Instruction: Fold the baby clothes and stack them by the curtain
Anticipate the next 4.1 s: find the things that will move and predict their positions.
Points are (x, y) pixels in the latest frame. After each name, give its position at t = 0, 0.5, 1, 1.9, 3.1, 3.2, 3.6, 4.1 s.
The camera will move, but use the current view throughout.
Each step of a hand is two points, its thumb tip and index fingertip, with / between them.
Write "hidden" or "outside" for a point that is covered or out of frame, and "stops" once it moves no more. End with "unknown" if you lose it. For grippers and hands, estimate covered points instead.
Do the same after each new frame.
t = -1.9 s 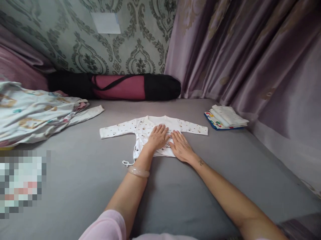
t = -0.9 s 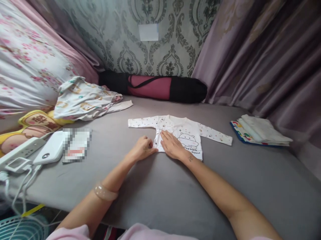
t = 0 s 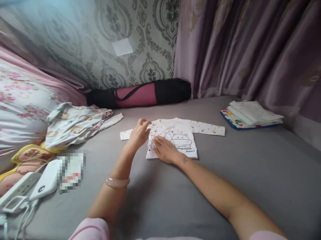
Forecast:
left hand: (149, 130)/(152, 126) (152, 149)/(147, 154) (150, 155)/(143, 159) (159, 153)/(161, 152) (172, 136)/(173, 134) (173, 136)/(173, 135) (175, 134)/(174, 133) (175, 134)/(173, 132)
right hand: (154, 148)/(152, 140) (154, 148)/(152, 140) (152, 150)/(152, 140) (167, 149)/(167, 147) (175, 130)/(174, 124) (176, 128)/(173, 125) (173, 125)/(170, 125) (204, 118)/(201, 117)

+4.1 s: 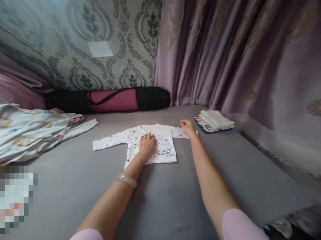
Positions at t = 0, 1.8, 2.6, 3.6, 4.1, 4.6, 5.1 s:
right hand: (182, 124)/(179, 123) (174, 117)/(175, 117) (162, 122)/(158, 123) (165, 131)/(164, 127) (165, 131)/(165, 127) (150, 138)/(148, 131) (155, 135)/(158, 128)

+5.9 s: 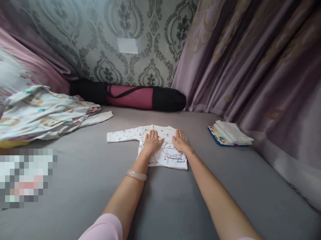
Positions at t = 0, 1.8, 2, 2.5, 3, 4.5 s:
right hand: (174, 137)/(177, 131) (139, 135)/(141, 128) (139, 135)/(141, 128) (140, 134)/(140, 128) (164, 125)/(158, 130) (157, 132)/(155, 126)

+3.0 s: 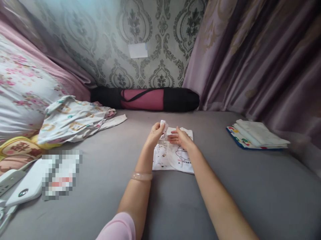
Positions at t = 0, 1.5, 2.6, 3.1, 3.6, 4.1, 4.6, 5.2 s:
left hand: (166, 122)/(165, 128) (161, 131)/(162, 126) (169, 138)/(163, 131) (168, 137)/(163, 131) (168, 138)/(163, 132) (156, 163)/(157, 155) (153, 171)/(156, 172) (154, 168)/(158, 165)
right hand: (177, 127)/(170, 132) (169, 134)/(167, 129) (172, 139)/(178, 132) (179, 140)/(183, 133) (185, 141)/(188, 134) (202, 166)/(198, 163) (205, 176)/(197, 176) (206, 172)/(196, 168)

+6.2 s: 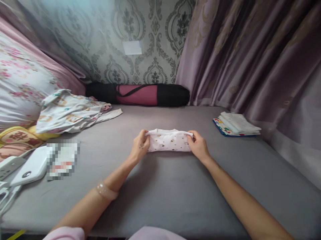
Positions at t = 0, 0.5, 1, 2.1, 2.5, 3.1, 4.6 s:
left hand: (148, 136)/(150, 135) (150, 130)/(152, 128) (150, 131)/(150, 131) (162, 141)/(162, 134) (162, 142)/(158, 134) (161, 142)/(152, 132) (144, 135)/(146, 134)
right hand: (188, 136)/(186, 134) (183, 131)/(182, 129) (185, 133)/(184, 129) (164, 142)/(161, 135) (166, 142)/(165, 134) (175, 140)/(179, 132) (168, 137)/(168, 131)

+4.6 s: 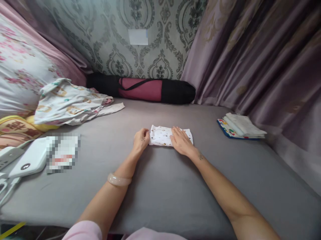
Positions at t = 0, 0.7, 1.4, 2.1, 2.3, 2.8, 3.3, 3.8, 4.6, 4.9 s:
left hand: (147, 132)/(149, 131) (148, 133)/(150, 132) (146, 131)/(148, 131) (145, 129)/(147, 128) (156, 134)/(158, 131) (163, 139)/(161, 132) (161, 138)/(160, 133) (165, 136)/(165, 132) (173, 137)/(173, 134) (172, 138)/(172, 132)
right hand: (172, 136)/(172, 129) (162, 137)/(162, 131) (151, 136)/(151, 129) (155, 135)/(156, 128) (166, 136)/(166, 129) (174, 135)/(174, 128) (176, 137)/(176, 130) (192, 134)/(191, 137) (185, 134)/(186, 135) (184, 134)/(184, 132)

